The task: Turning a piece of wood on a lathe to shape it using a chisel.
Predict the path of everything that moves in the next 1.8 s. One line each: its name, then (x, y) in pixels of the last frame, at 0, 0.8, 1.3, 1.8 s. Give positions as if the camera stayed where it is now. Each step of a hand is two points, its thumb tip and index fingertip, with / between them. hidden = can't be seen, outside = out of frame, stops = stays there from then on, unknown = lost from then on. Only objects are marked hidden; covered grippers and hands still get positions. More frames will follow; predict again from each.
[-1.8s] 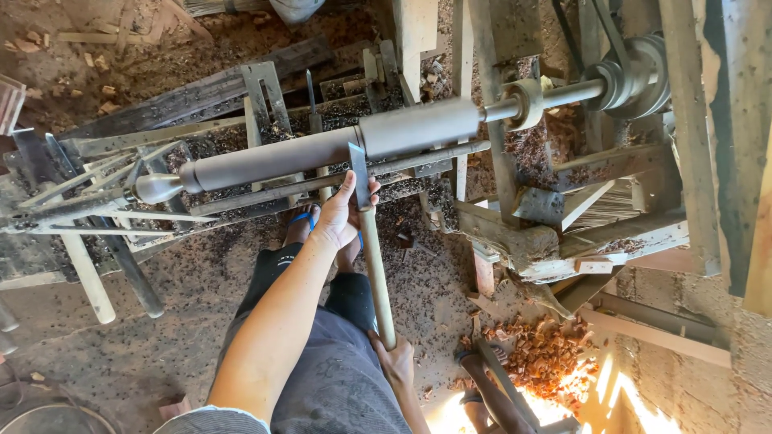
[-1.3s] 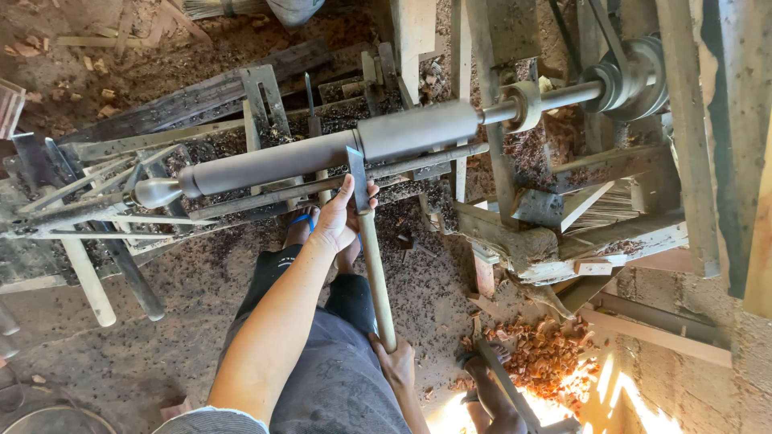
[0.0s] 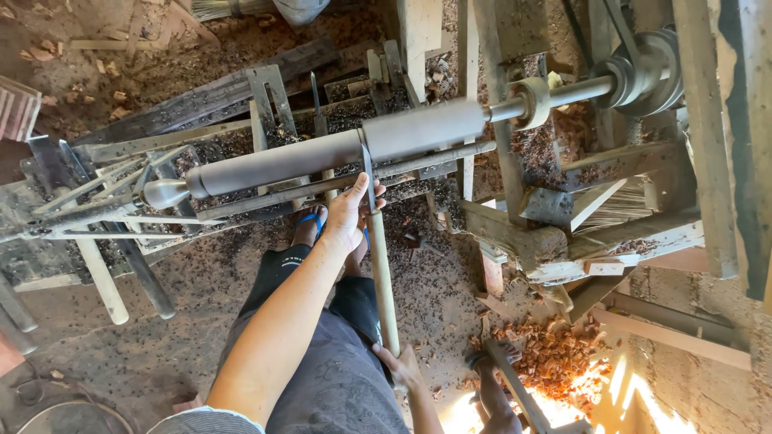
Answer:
skew chisel with light wooden handle: (379, 251) (381, 271) (381, 274) (406, 295)
left hand: (362, 177)/(376, 186) (371, 191)/(379, 181) (373, 188)/(380, 183) (376, 247)/(375, 260)

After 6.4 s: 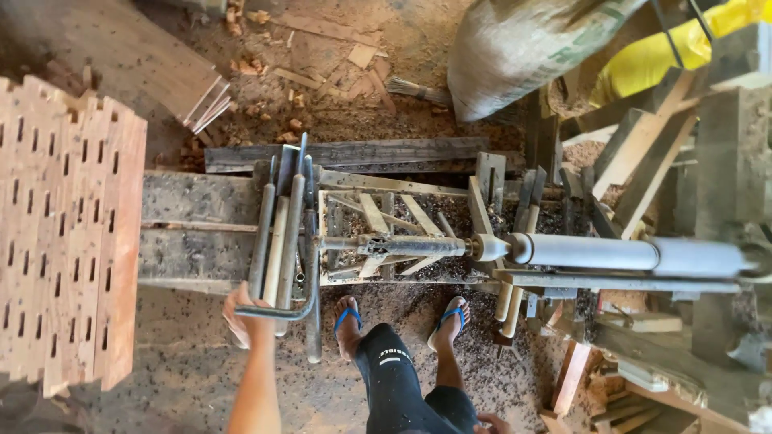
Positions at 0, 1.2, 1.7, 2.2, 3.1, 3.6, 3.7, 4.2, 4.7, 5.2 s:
narrow chisel with dark handle: (312, 265) (437, 351) (591, 398) (591, 379) stops
chisel with grey handle: (263, 229) (327, 269) stops
left hand: (257, 302)/(247, 284) (442, 354)/(442, 344) (562, 324)/(575, 337) (603, 291)/(605, 297) (604, 284)/(602, 288) stops

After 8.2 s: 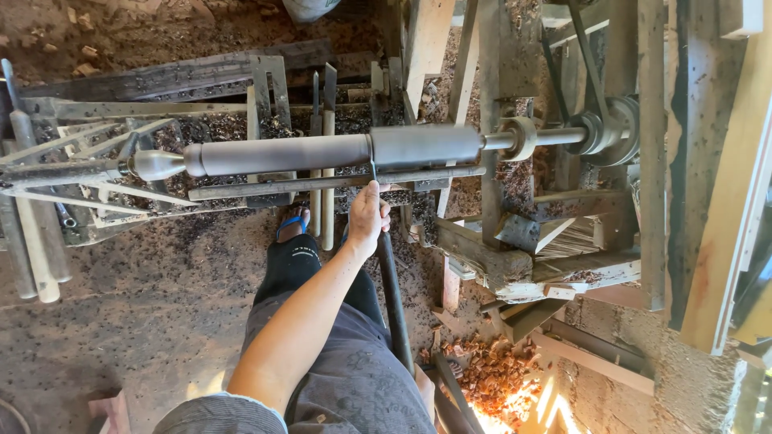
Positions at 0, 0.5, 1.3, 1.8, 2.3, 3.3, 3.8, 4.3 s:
skew chisel with light wooden handle: (328, 172) (328, 172) (328, 172) (328, 172) (328, 172) (343, 137) (360, 277) (392, 270)
narrow chisel with dark handle: (390, 275) (390, 273) (393, 268) (395, 267) (401, 270) (386, 135) stops
left hand: (373, 183)/(389, 189) (372, 182)/(389, 187) (370, 179)/(387, 185) (370, 176)/(389, 184) (369, 181)/(390, 188) (226, 283)/(224, 282) (312, 243)/(315, 242) (378, 199)/(382, 187)
right hand: (401, 379)/(401, 383) (400, 368)/(405, 373) (397, 359)/(409, 369) (395, 357)/(410, 366) (394, 353)/(409, 366) (326, 218)/(346, 210) (379, 367)/(387, 357) (376, 391)/(395, 368)

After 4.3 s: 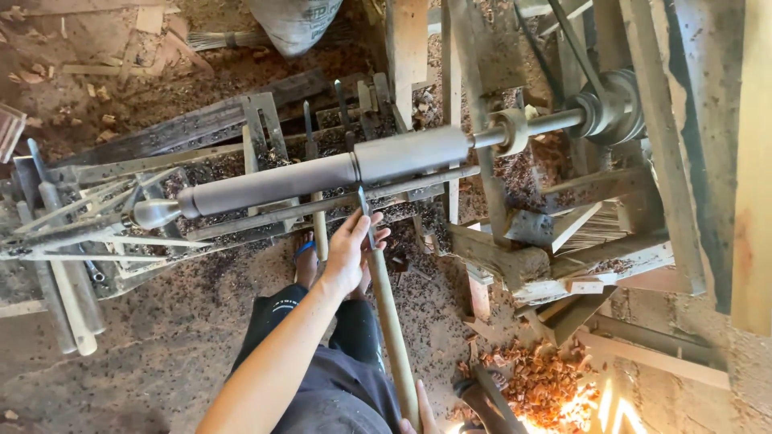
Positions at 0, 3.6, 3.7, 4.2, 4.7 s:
skew chisel with light wooden handle: (381, 289) (338, 328) (351, 322) stops

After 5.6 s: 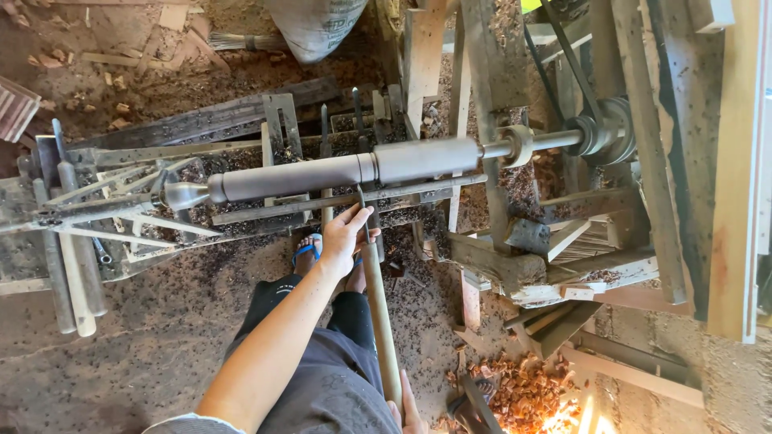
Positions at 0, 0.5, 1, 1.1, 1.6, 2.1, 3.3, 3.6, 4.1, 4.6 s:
skew chisel with light wooden handle: (376, 299) (376, 301) (379, 300) (381, 294) (383, 299) (382, 300) (382, 299) (390, 303) (384, 283) (382, 280)
left hand: (366, 212)/(371, 206) (368, 211)/(373, 206) (368, 211)/(371, 206) (367, 211)/(371, 205) (362, 213)/(370, 207) (362, 213)/(370, 208) (361, 211)/(369, 206) (360, 217)/(376, 221) (370, 202)/(377, 216) (368, 197)/(379, 211)
right hand: (391, 402)/(410, 374) (393, 404)/(410, 377) (395, 401)/(411, 373) (395, 401)/(412, 374) (398, 402)/(418, 374) (397, 404)/(417, 380) (398, 405)/(422, 377) (402, 402)/(420, 377) (383, 365)/(396, 372) (384, 362)/(393, 371)

